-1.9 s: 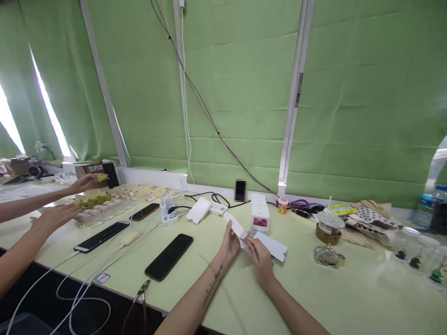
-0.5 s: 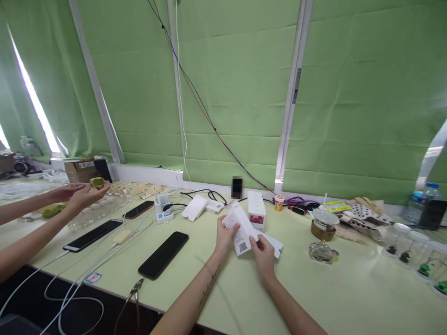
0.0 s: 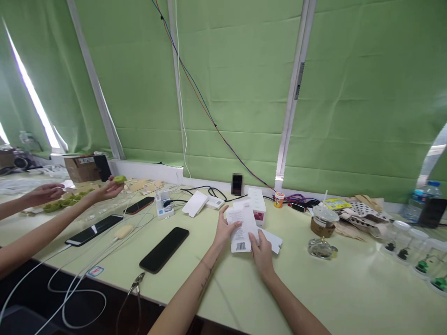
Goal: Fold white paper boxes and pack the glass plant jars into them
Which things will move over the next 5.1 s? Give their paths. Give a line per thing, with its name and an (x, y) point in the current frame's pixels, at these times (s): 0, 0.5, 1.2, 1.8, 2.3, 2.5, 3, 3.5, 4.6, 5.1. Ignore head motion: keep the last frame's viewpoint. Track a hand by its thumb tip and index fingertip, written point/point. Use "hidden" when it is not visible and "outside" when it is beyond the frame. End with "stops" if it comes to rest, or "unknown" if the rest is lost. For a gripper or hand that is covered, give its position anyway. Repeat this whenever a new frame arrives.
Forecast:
white paper box with barcode: (242, 227) (227, 205) (219, 210) stops
white cardboard insert: (273, 241) (264, 241) (258, 238) (264, 237) (274, 234) (269, 243) (207, 190) stops
round glass bottle: hidden hidden hidden (261, 244) (264, 243) (251, 227) (230, 227) (250, 238) (284, 249) (320, 257)
small gold cap: hidden hidden hidden hidden (273, 253) (271, 251) (265, 245) (258, 239) (305, 261) (339, 255)
left hand: (241, 222)/(229, 207) (224, 210)/(226, 211) (241, 230)/(241, 230) (255, 241)/(255, 244) (267, 260)/(270, 242) (256, 233)/(255, 220) (237, 220)/(233, 224) (252, 245)/(253, 229) (296, 259)/(287, 245) (321, 267)/(316, 252)
right hand: (251, 234)/(249, 237) (258, 234)/(256, 229) (269, 237)/(263, 235) (272, 245)/(267, 236) (277, 238)/(278, 247) (284, 236)/(289, 246) (238, 207)/(238, 211) (254, 235)/(253, 241) (306, 264)/(302, 259) (339, 255)/(336, 252)

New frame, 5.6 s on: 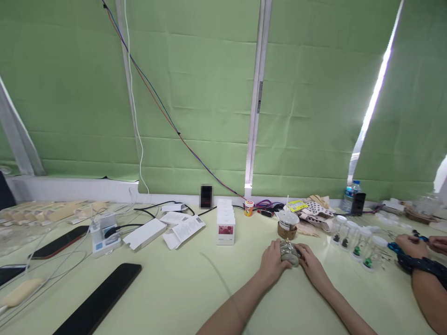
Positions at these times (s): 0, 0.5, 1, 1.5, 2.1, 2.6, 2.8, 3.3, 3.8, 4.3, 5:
round glass bottle: (289, 255) (279, 241) (279, 247) stops
white paper box with pink picture: (226, 233) (226, 233) (227, 236) (227, 254) (221, 248) (220, 248) (217, 249) (207, 246) (214, 245) (215, 247) (207, 240)
left hand: (292, 266)/(282, 240) (278, 254)/(268, 233) (218, 254)/(214, 234) (231, 273)/(227, 237) (220, 261)/(221, 237) (217, 260)/(226, 242) (214, 260)/(227, 241) (199, 256)/(209, 232) (204, 236)/(216, 236) (203, 238)/(215, 237) (201, 234)/(199, 230)
right hand: (300, 259)/(291, 245) (301, 246)/(296, 236) (228, 247)/(231, 233) (229, 254)/(224, 247) (229, 249)/(224, 243) (228, 250)/(226, 246) (222, 256)/(223, 252) (243, 251)/(243, 257) (230, 261)/(227, 252) (227, 264)/(226, 249) (228, 266)/(226, 258)

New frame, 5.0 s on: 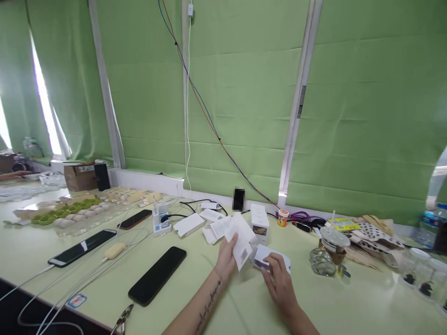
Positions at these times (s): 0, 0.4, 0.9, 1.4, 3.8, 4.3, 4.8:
white paper box with pink picture: (240, 239) (197, 212) stops
white cardboard insert: (271, 261) (266, 259) (271, 258) (275, 263) (189, 196) stops
round glass bottle with pink contents: hidden hidden (263, 256) (267, 261) hidden hidden (250, 255)
left hand: (237, 232)/(235, 228) (230, 226)/(231, 228) (261, 261)/(257, 248) (272, 279)/(263, 251) unknown
right hand: (265, 269)/(262, 261) (274, 256)/(271, 255) (290, 245)/(286, 262) (282, 254)/(278, 249) (239, 205)/(242, 210) (239, 211)/(244, 211) (248, 239)/(245, 235)

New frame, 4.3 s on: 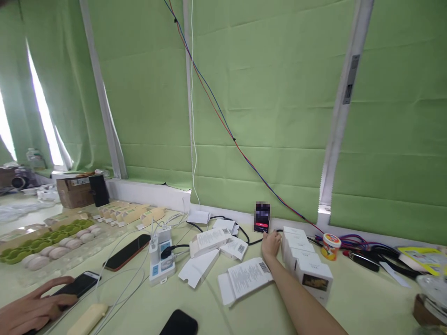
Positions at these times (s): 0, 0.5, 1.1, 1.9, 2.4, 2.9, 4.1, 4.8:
round glass bottle with pink contents: hidden (310, 332) outside outside outside outside outside outside
white paper box with yellow picture: (315, 283) (315, 283) (315, 283) (315, 283) (315, 283) (315, 283) outside (321, 333)
right hand: (266, 232)/(271, 230) (305, 304)/(294, 290) outside outside outside (425, 334)/(397, 308) outside outside

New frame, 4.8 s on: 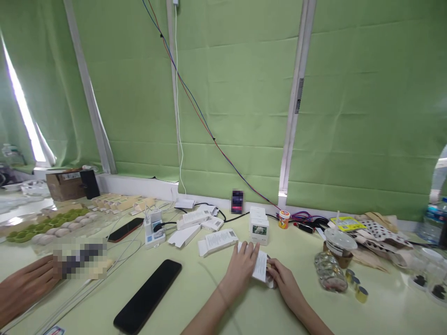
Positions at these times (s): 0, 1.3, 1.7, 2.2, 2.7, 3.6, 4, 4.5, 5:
white paper box with yellow picture: (258, 264) (252, 259) (253, 261) (254, 264) (252, 264) (248, 280) (206, 229) (202, 245) (202, 245)
white cardboard insert: (270, 280) (201, 224) stops
left hand: (252, 259)/(261, 243) (241, 244)/(260, 253) (246, 246)/(260, 252) (241, 245)/(259, 250) (242, 247)/(260, 254) (245, 247)/(252, 247) (208, 230)/(197, 226) (270, 285)/(268, 254) (267, 273)/(270, 250)
right hand: (269, 267)/(264, 267) (264, 283)/(257, 268) (266, 278)/(262, 265) (267, 294)/(259, 294) (268, 279)/(260, 277) (240, 239)/(229, 228) (277, 268)/(272, 260) (280, 278)/(276, 280) (277, 273)/(272, 272)

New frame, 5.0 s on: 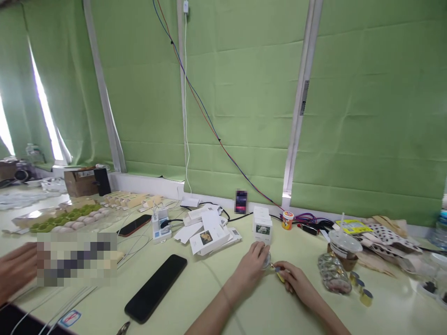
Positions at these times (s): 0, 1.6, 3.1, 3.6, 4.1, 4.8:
round glass bottle: (266, 262) (347, 286) (347, 297) stops
small gold cap: (281, 274) (369, 299) (360, 288) stops
white paper box with green picture: (263, 232) (263, 232) (279, 275) (281, 275) (274, 262) (266, 264)
left hand: (269, 270)/(273, 248) (339, 299)/(333, 269) (283, 299)/(280, 258) (284, 304)/(277, 262) (279, 285)/(268, 249) (267, 279)/(265, 249)
right hand: (279, 270)/(274, 270) (369, 301)/(370, 294) (289, 270)/(282, 257) (293, 270)/(292, 252) (303, 275)/(302, 261) (291, 268)/(293, 278)

